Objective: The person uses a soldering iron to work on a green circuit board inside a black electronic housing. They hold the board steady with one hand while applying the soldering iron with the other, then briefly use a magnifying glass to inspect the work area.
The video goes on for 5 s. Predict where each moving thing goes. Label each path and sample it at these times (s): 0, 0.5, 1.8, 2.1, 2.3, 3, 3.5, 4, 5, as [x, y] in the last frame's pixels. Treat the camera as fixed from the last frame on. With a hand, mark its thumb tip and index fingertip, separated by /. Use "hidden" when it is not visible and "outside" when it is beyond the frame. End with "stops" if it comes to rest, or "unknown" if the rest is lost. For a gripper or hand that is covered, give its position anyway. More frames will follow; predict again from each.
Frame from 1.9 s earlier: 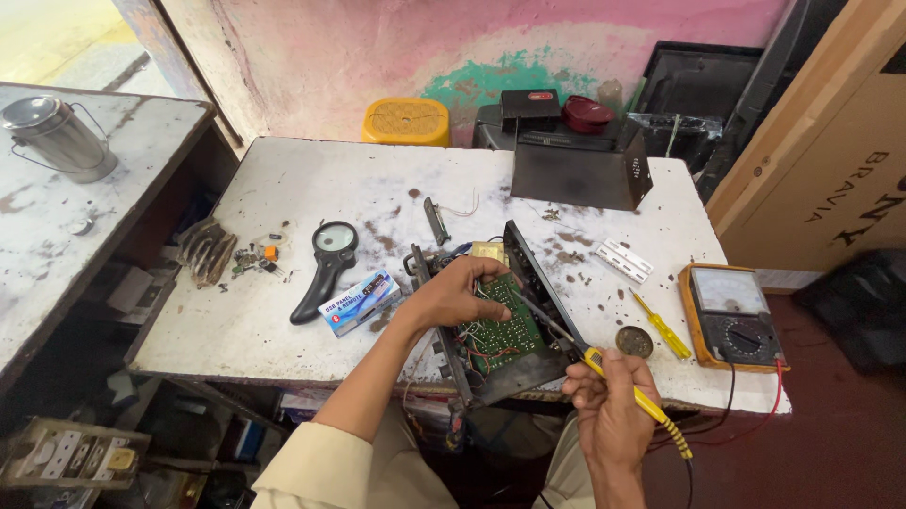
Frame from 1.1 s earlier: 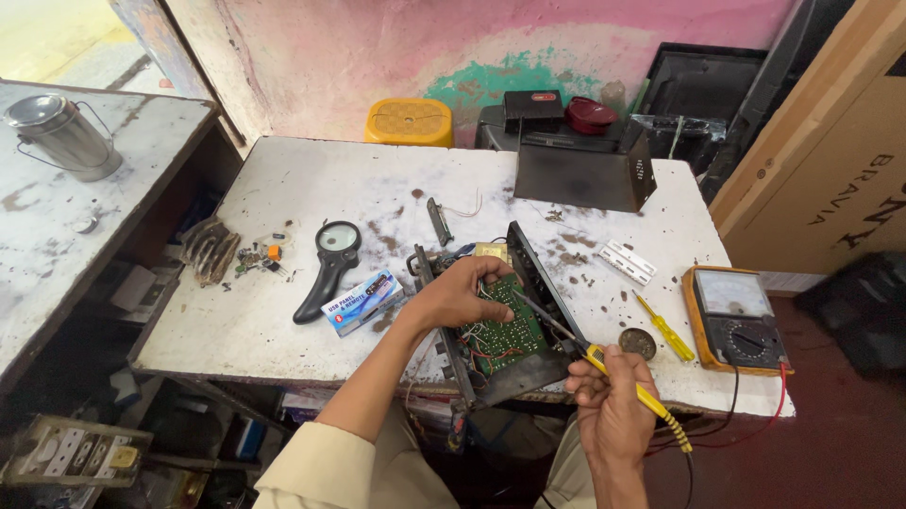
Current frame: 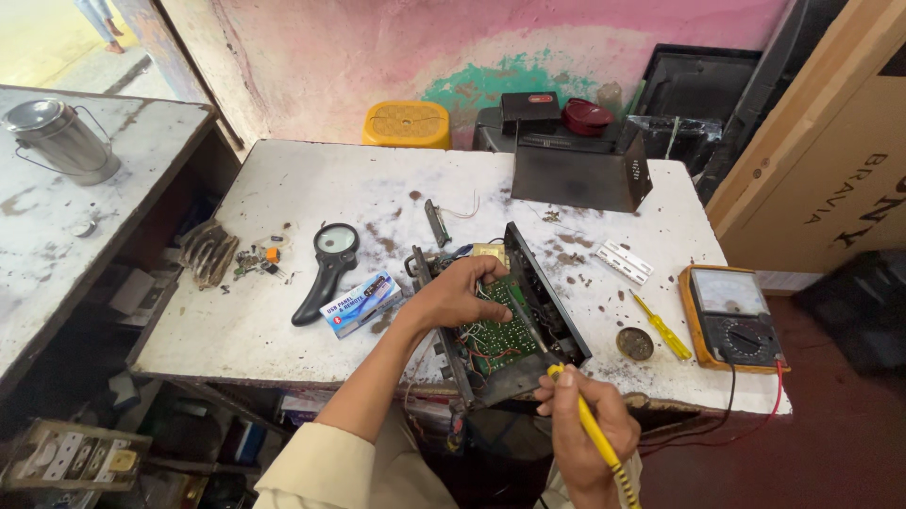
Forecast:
yellow soldering iron: [562, 379] [571, 380] [599, 358] [599, 357] [596, 359] [674, 453] [600, 391] [564, 372] [549, 376]
right hand: [565, 379]/[564, 377] [580, 381]/[577, 382] [612, 346]/[602, 357] [611, 346]/[599, 356] [609, 349]/[599, 354] [694, 430]/[679, 434] [611, 394]/[607, 390] [569, 374]/[567, 365] [551, 380]/[553, 371]

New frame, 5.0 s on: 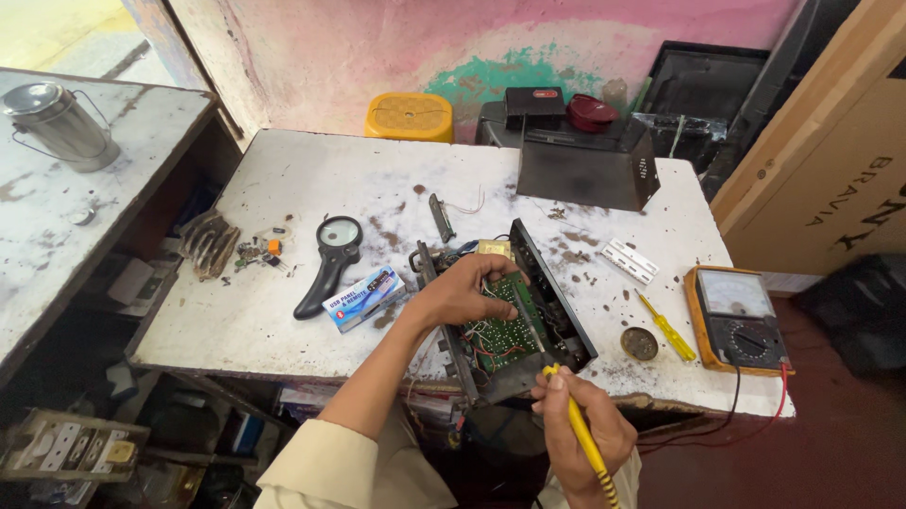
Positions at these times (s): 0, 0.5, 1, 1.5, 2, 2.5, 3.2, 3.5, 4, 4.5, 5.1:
yellow soldering iron: [555, 378] [627, 403] [669, 423] [602, 393] [587, 397] [600, 399] [677, 376] [691, 330] [708, 328] [605, 367] [573, 377]
small yellow screwdriver: [665, 327] [665, 327] [665, 327] [665, 327] [665, 327] [665, 327] [665, 327] [666, 324] [682, 317] [564, 363] [541, 376]
left hand: [513, 319]/[525, 286] [509, 322]/[525, 288] [510, 323]/[524, 288] [519, 318]/[523, 287] [518, 319]/[523, 288] [518, 318]/[523, 290] [514, 325]/[532, 289] [513, 323]/[536, 279] [506, 331]/[516, 295] [494, 346]/[501, 322] [494, 368]/[502, 333]
right hand: [557, 382]/[559, 373] [647, 402]/[640, 406] [696, 423]/[684, 424] [614, 395]/[610, 391] [592, 406]/[593, 396] [609, 407]/[609, 399] [659, 372]/[663, 358] [677, 351]/[671, 327] [676, 353]/[674, 329] [580, 381]/[585, 364] [551, 404]/[552, 374]

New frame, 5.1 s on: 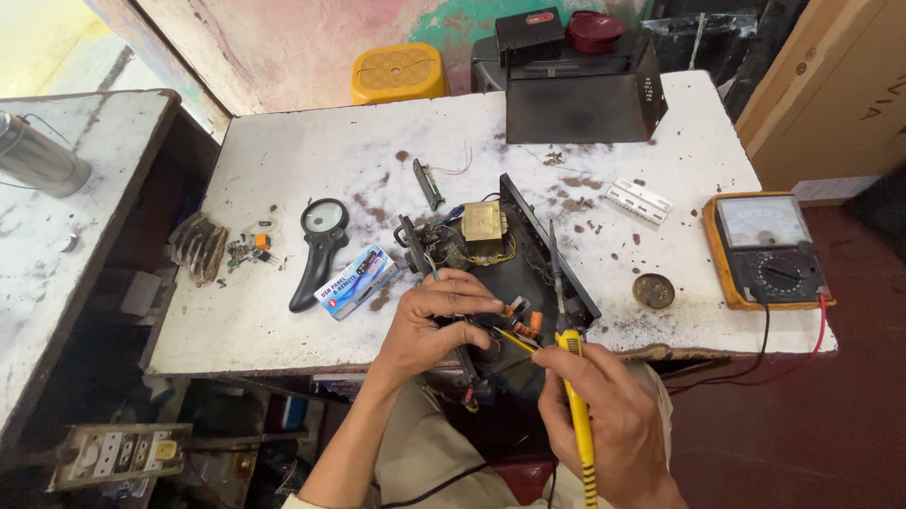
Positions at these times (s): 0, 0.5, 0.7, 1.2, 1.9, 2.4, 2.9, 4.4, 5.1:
yellow soldering iron: [571, 349] [556, 363] [547, 376] [535, 392] [552, 345] [541, 369] [667, 362] [753, 312] [743, 297]
small yellow screwdriver: [535, 352] [531, 357] [526, 365] [518, 369] [523, 346] [515, 353] [616, 348] [718, 298] [711, 295]
left hand: [491, 346]/[495, 308] [484, 343]/[490, 308] [482, 343]/[490, 310] [483, 340]/[487, 312] [480, 344]/[488, 309] [484, 341]/[490, 307] [483, 319]/[482, 309] [330, 321]/[325, 312] [472, 350]/[490, 321]
right hand: [550, 378]/[546, 351] [535, 379]/[528, 361] [527, 388]/[519, 370] [509, 389]/[506, 384] [533, 364]/[532, 354] [515, 374]/[517, 370] [621, 364]/[638, 369] [725, 320]/[725, 311] [710, 307]/[714, 290]

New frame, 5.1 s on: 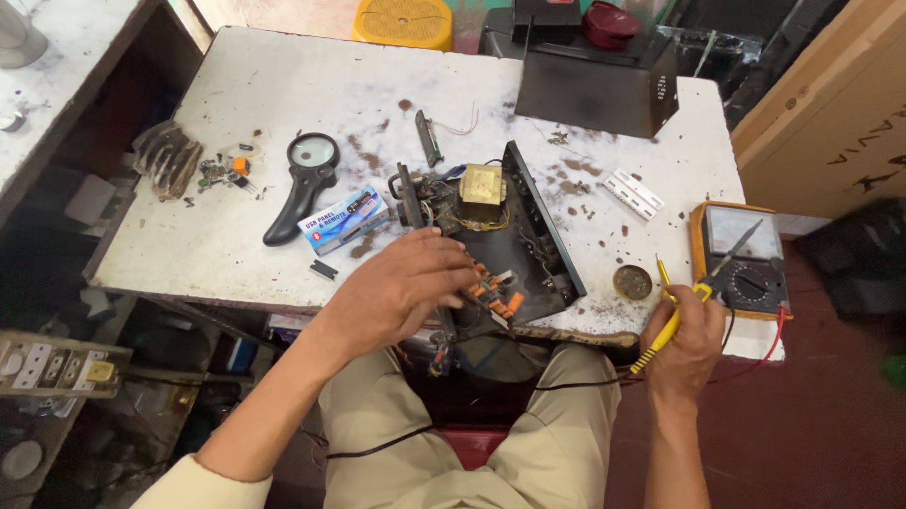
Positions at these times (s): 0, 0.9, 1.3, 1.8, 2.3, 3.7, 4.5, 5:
yellow soldering iron: [698, 296] [625, 302] [643, 361] [613, 388] [596, 372] [561, 285] [571, 280] [585, 300]
green circuit board: [484, 288] [501, 261] [496, 267] [491, 270] [486, 274] [507, 272] [504, 266] [507, 263]
left hand: [455, 300]/[478, 275] [524, 220]/[528, 216] [512, 257]/[531, 239] [500, 264]/[530, 260] [501, 269]/[526, 273] [497, 298]/[471, 303] [523, 308]/[527, 289] [529, 293]/[532, 277]
right hand: [667, 301]/[674, 286] [604, 311]/[603, 293] [675, 372]/[649, 339] [619, 398]/[622, 371] [603, 371]/[598, 362] [537, 274]/[541, 261] [543, 272]/[548, 256] [554, 302]/[563, 286]

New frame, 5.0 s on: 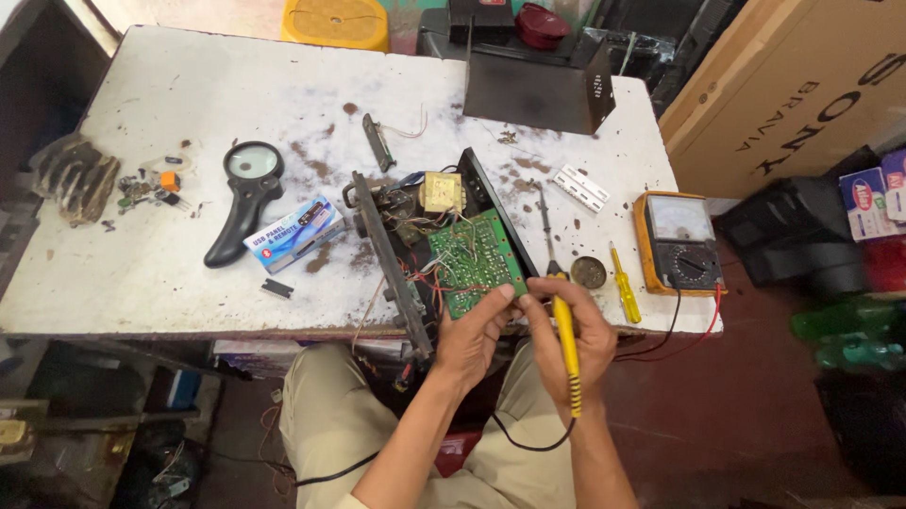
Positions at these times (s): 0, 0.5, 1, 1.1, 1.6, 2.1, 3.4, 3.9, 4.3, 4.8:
yellow soldering iron: [559, 294] [560, 283] [600, 302] [620, 326] [617, 360] [614, 357] [611, 359] [603, 363] [638, 368] [648, 343]
left hand: [505, 292]/[506, 276] [495, 289]/[503, 266] [500, 292]/[499, 258] [501, 293]/[497, 258] [499, 294]/[495, 260] [502, 297]/[504, 263] [503, 298]/[503, 265] [499, 297]/[500, 269] [500, 297]/[499, 270] [508, 299]/[508, 269]
right hand: [530, 298]/[538, 283] [531, 286]/[540, 270] [582, 309]/[586, 292] [622, 339]/[636, 306] [636, 361]/[619, 346] [633, 354]/[613, 341] [629, 358]/[607, 347] [619, 363]/[605, 349] [659, 363]/[645, 375] [678, 351]/[656, 334]

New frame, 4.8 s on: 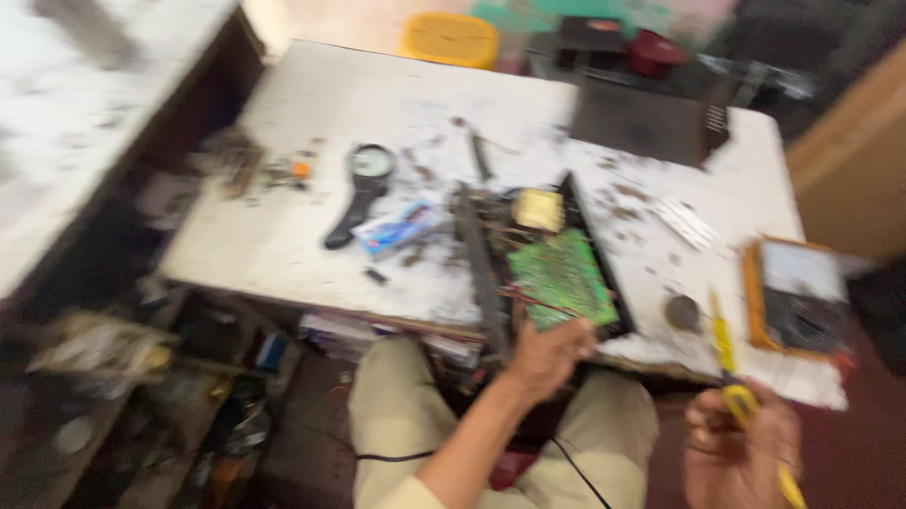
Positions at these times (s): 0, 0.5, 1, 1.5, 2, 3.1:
yellow soldering iron: [739, 400] [372, 146] [365, 162] [635, 301] [704, 426] [702, 422]
green circuit board: [561, 281] [554, 276] [485, 252] [534, 278] [543, 281] [544, 281]
black magnifying glass: [364, 194] [364, 194] [341, 184] [576, 298] [622, 409] [617, 403]
left hand: [587, 326]/[591, 296] [528, 259]/[536, 240] [414, 225]/[421, 215] [575, 315]/[567, 292] [568, 325]/[578, 297] [569, 320]/[579, 296]
right hand: [775, 416]/[749, 392] [321, 168]/[355, 152] [323, 191]/[358, 168] [550, 329]/[618, 311] [596, 427]/[678, 433] [593, 421]/[677, 428]

